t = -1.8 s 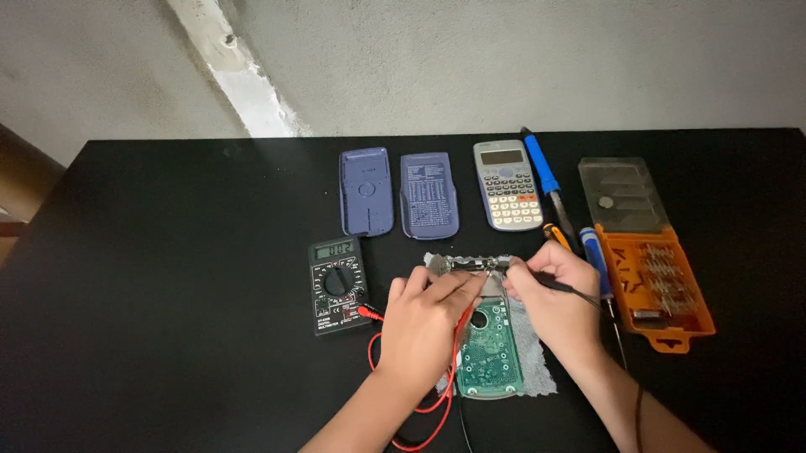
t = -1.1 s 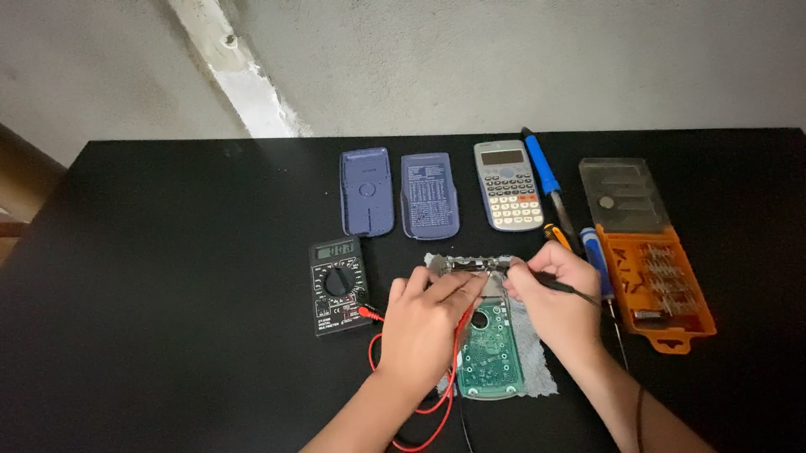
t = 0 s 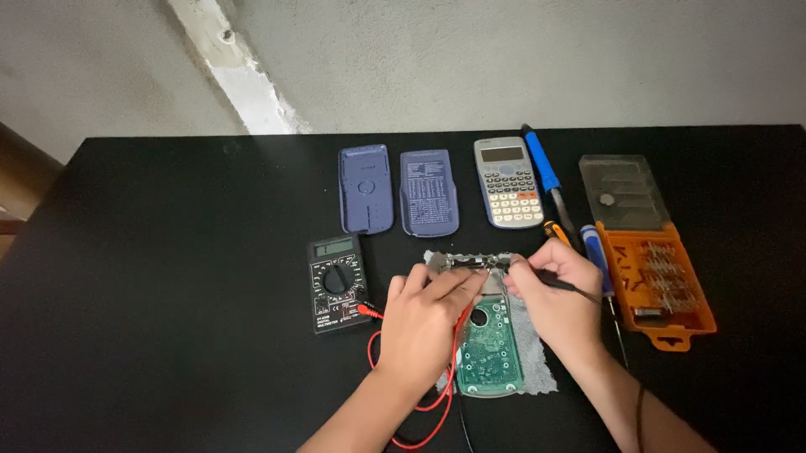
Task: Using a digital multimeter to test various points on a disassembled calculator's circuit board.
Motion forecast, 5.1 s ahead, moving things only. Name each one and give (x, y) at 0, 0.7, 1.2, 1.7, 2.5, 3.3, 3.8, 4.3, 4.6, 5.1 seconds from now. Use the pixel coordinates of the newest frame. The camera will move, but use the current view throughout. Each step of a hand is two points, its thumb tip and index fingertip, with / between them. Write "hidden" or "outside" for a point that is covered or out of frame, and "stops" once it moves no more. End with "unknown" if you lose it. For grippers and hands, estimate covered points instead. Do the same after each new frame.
red multimeter probe: (467, 310) (467, 310) (467, 311) (467, 310) (468, 310) (483, 294) (488, 292) stops
left hand: (471, 293)/(484, 271) (457, 295)/(482, 272) (472, 294)/(482, 272) (461, 296)/(482, 272) (471, 295)/(484, 269) (490, 284)/(486, 270) (495, 284)/(484, 277) (492, 278)/(482, 283) stops

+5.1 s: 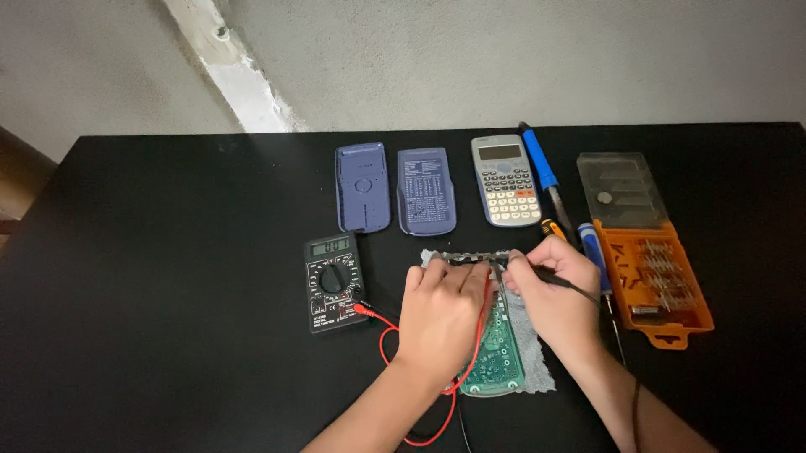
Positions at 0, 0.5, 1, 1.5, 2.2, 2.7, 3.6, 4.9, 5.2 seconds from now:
red multimeter probe: (487, 293) (487, 293) (487, 293) (488, 293) (488, 293) (487, 293) (431, 273) (435, 296) (434, 296)
black multimeter probe: (540, 272) (540, 273) (541, 273) (541, 273) (540, 273) (540, 272) (545, 270) (495, 286) (495, 286)
left hand: (489, 275)/(477, 284) (490, 278)/(478, 283) (491, 279)/(479, 281) (489, 277)/(479, 279) (490, 280)/(480, 279) (490, 279)/(482, 272) (447, 269)/(449, 253) (441, 286)/(444, 269) (441, 286)/(444, 268)
right hand: (513, 256)/(519, 273) (512, 254)/(517, 275) (513, 255)/(520, 275) (512, 256)/(519, 275) (513, 256)/(516, 275) (513, 255)/(517, 275) (511, 245)/(515, 255) (470, 282)/(469, 274) (468, 283)/(469, 274)

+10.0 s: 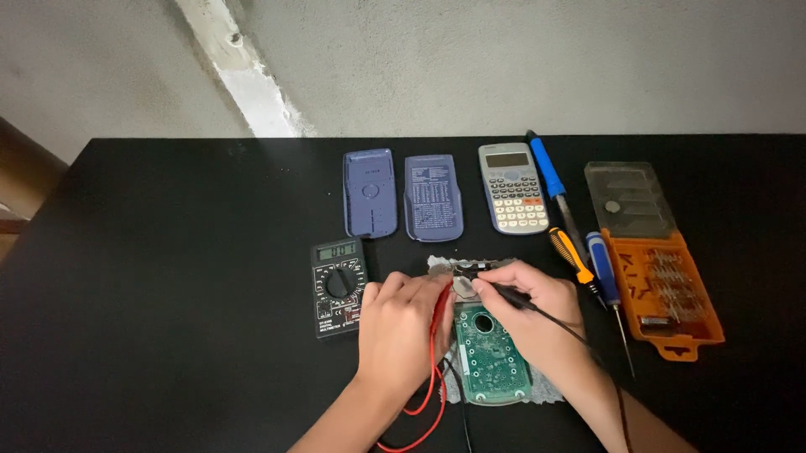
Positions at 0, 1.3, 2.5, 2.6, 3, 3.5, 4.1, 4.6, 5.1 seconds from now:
red multimeter probe: (442, 303) (442, 303) (443, 303) (443, 303) (443, 302) (445, 302) (470, 311) stops
black multimeter probe: (504, 293) (505, 294) (506, 294) (506, 294) (506, 293) (549, 286) (542, 290) stops
left hand: (450, 294)/(451, 276) (450, 294)/(451, 278) (451, 294)/(450, 278) (451, 294)/(450, 278) (451, 294)/(452, 277) (454, 293)/(454, 276) (479, 294)/(485, 276) stops
right hand: (477, 287)/(476, 280) (477, 288)/(476, 280) (477, 287)/(476, 280) (478, 286)/(477, 279) (479, 288)/(478, 280) (515, 268)/(519, 274) (513, 270)/(521, 286) stops

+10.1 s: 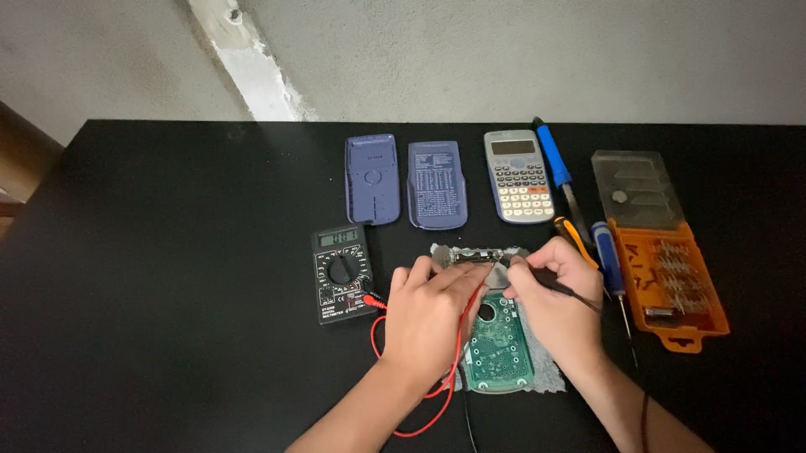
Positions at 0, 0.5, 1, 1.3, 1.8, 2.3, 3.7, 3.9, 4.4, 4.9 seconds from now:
red multimeter probe: (472, 299) (472, 299) (472, 300) (472, 307) (476, 320) stops
black multimeter probe: (542, 276) (541, 276) (543, 276) (543, 272) (556, 282) stops
left hand: (481, 281)/(487, 264) (481, 284)/(488, 263) (481, 282)/(489, 264) (489, 297)/(497, 280) (485, 316)/(499, 310) stops
right hand: (514, 262)/(522, 275) (514, 261)/(524, 275) (514, 260)/(523, 274) (559, 237)/(541, 258) (544, 263)/(560, 288) stops

